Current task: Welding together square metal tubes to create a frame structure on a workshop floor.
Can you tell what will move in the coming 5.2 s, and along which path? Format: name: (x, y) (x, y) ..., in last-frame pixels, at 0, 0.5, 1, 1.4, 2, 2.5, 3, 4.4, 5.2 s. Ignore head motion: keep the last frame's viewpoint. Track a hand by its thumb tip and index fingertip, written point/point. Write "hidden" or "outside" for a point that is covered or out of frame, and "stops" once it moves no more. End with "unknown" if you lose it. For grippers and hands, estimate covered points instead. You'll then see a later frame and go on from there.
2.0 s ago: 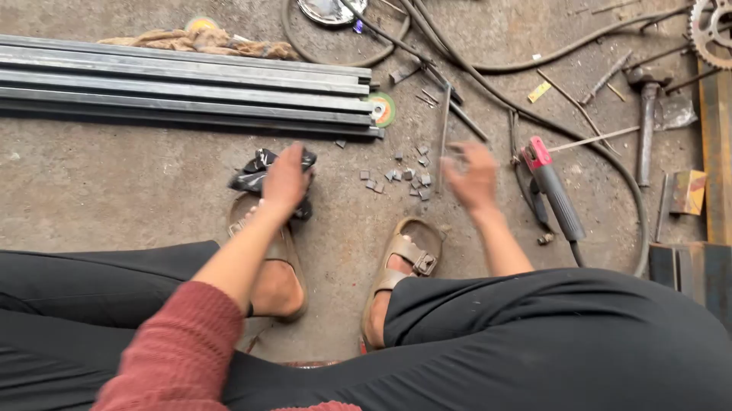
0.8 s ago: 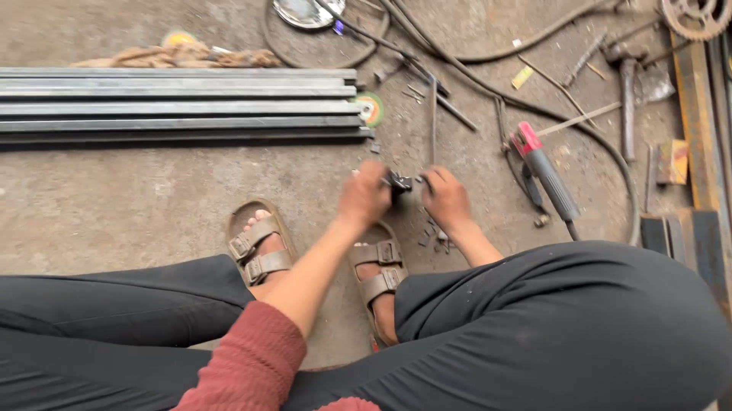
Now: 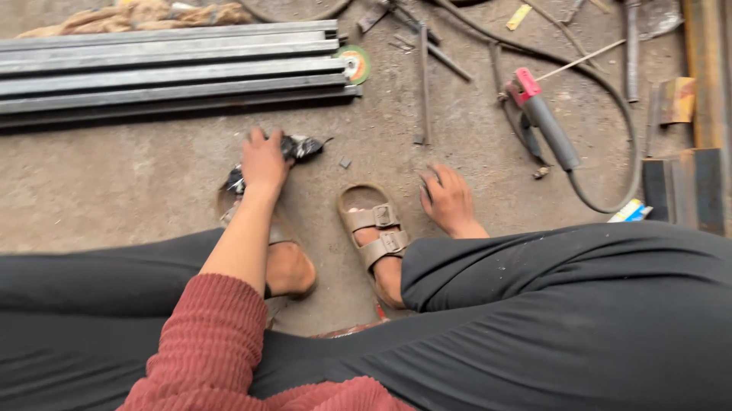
black patterned cloth: (280, 155) (190, 118) (212, 109) (198, 119) (316, 134) (350, 126) (361, 138) (372, 179) (438, 39)
square metal tube: (181, 107) (181, 107) (181, 107) (117, 104) (299, 133) (380, 143) (397, 27) stops
thin bent metal rod: (563, 30) (563, 30) (563, 30) (563, 30) hidden hidden hidden (635, 7) outside
bunch of small metal squares: (432, 196) (440, 190) (557, 97) stops
small metal square: (344, 163) (344, 163) (357, 174) (366, 182) hidden hidden hidden hidden hidden
left hand: (288, 162)/(279, 133) (222, 94)/(227, 85) (254, 117)/(258, 94) (248, 117)/(247, 99) (362, 139)/(367, 130) (385, 129)/(393, 119) (373, 119)/(372, 108) (368, 199)/(393, 186) (435, 34)/(439, 4)
right hand: (423, 190)/(421, 172) (433, 191)/(426, 178) (367, 189)/(340, 174) (371, 189)/(365, 180) (545, 233)/(549, 225) (536, 265)/(535, 260) (557, 302)/(582, 326) (581, 20)/(579, 16) outside

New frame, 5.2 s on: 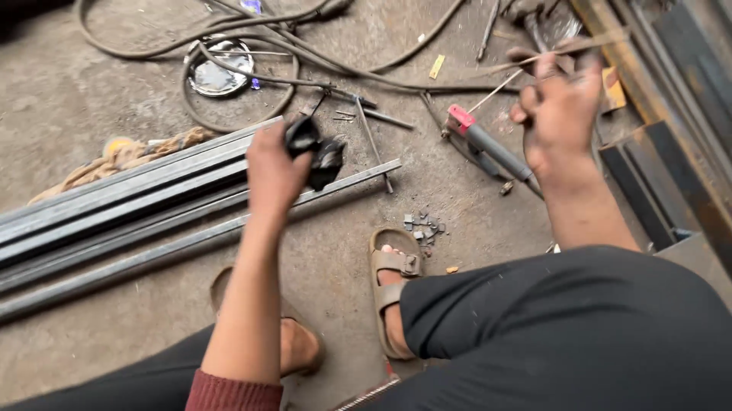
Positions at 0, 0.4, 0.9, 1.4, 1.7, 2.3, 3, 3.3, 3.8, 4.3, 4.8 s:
black patterned cloth: (313, 153) (418, 116) (234, 102) (248, 114) (313, 104) (359, 126) (384, 145) stops
thin bent metal rod: (549, 55) (391, 112) (212, 99) (258, 84) (288, 74) (344, 90) (374, 110) (377, 116) stops
small metal square: hidden (455, 155) (439, 199) (384, 173) (385, 175) (383, 177) (380, 182) (378, 181) (377, 184) (378, 184) hidden
left hand: (308, 151)/(302, 123) (424, 118)/(407, 101) (230, 105)/(213, 81) (248, 83)/(247, 105) (311, 65)/(314, 65) (363, 83)/(370, 86) (394, 114)/(394, 121) stops
right hand: (537, 54)/(550, 45) (449, 125)/(448, 123) (439, 200)/(430, 197) (387, 172)/(384, 165) (386, 183)/(385, 171) (384, 186)/(377, 170) (382, 186)/(378, 178) (382, 185)/(378, 179) (382, 183)/(378, 174) (381, 182)/(378, 173) (380, 189)/(377, 178)

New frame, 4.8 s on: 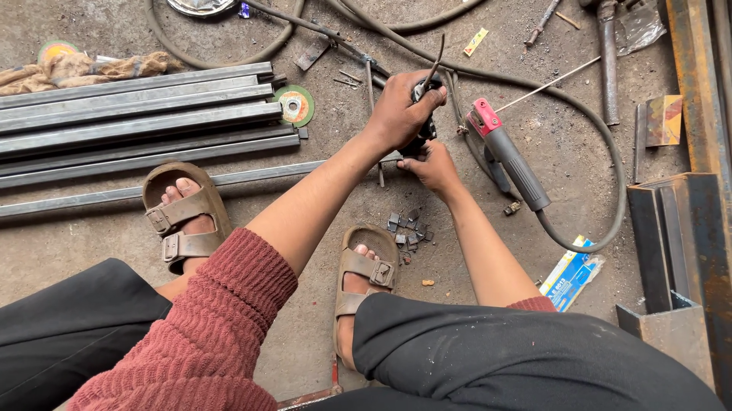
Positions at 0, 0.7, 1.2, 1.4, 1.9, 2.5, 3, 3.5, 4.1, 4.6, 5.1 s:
black patterned cloth: (421, 121) (421, 122) (431, 126) (435, 127) (444, 129) (442, 130) stops
red and black electrode holder: (508, 153) (505, 153) (552, 172) (671, 239) (559, 334) (518, 277) (486, 256) (491, 258) (493, 265) (489, 262) (486, 257)
thin bent metal rod: (426, 86) (428, 88) (441, 92) (450, 89) (460, 91) (458, 97) stops
left hand: (445, 90)/(438, 96) (444, 93)/(433, 101) (458, 93)/(444, 98) (461, 94)/(450, 102) (465, 98)/(454, 103) (465, 100)/(453, 109) stops
right hand: (401, 164)/(400, 152) (470, 159)/(482, 131) (542, 204)/(580, 185) (644, 280)/(709, 251) (545, 354)/(572, 316) (520, 331)/(564, 236) (503, 321)/(529, 214) (502, 319)/(532, 217) (504, 323)/(528, 227) (500, 320)/(528, 226) (498, 317)/(527, 221)

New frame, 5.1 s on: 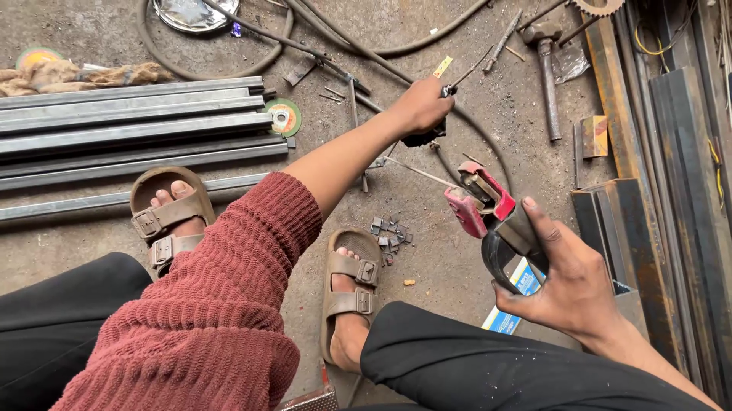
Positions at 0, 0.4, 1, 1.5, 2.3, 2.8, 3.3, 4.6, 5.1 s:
black patterned cloth: (428, 128) (431, 126) (430, 128) (426, 125) (284, 84) (324, 133) (312, 138) (305, 112) (305, 112)
square metal tube: (192, 188) (192, 188) (192, 188) (192, 188) (192, 188) (192, 188) (192, 188) (155, 174) (155, 183)
red and black electrode holder: (503, 224) (505, 223) (501, 224) (561, 248) (593, 121) (577, 194) (567, 228) (507, 249) (476, 246)
thin bent metal rod: (443, 95) (447, 93) (445, 97) (442, 92) (296, 49) (340, 108) (318, 89) (309, 156) (309, 156)
left hand: (450, 100)/(439, 104) (453, 99)/(444, 107) (454, 102)/(445, 108) (449, 97)/(439, 101) (306, 70)/(297, 24) (333, 131)/(324, 87) (298, 112)/(308, 109) (304, 169)/(310, 141) (304, 159)/(302, 159)
right hand: (501, 286)/(530, 194) (502, 288)/(531, 195) (502, 288)/(529, 197) (560, 308)/(585, 218) (560, 193)/(633, 109) (532, 246)/(598, 196) (525, 251)/(561, 228) (465, 287)/(520, 248) (439, 280)/(491, 240)

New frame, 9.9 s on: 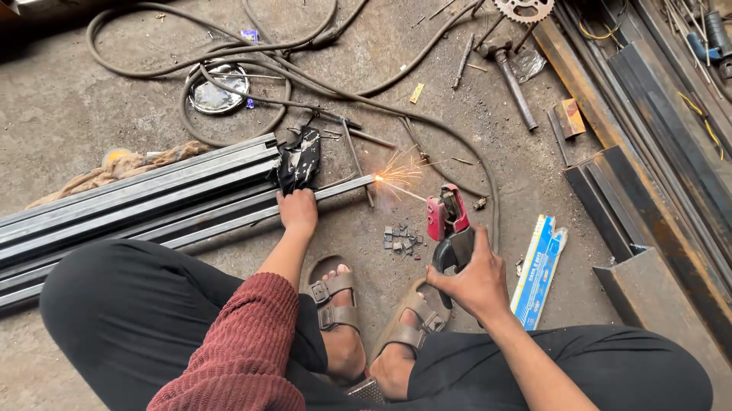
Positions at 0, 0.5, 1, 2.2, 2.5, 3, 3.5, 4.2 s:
red and black electrode holder: (453, 234) (464, 224) (461, 228) (454, 237) (456, 233) (447, 236) stops
left hand: (306, 196)/(306, 200) (302, 193)/(303, 189) (302, 196)/(303, 194) (321, 192)/(317, 201) (318, 202)/(319, 203) (317, 197)/(318, 203) stops
right hand: (428, 271)/(466, 231) (437, 257)/(480, 220) (436, 263)/(478, 224) (432, 272)/(469, 233) (432, 269)/(470, 229) (427, 270)/(463, 230) stops

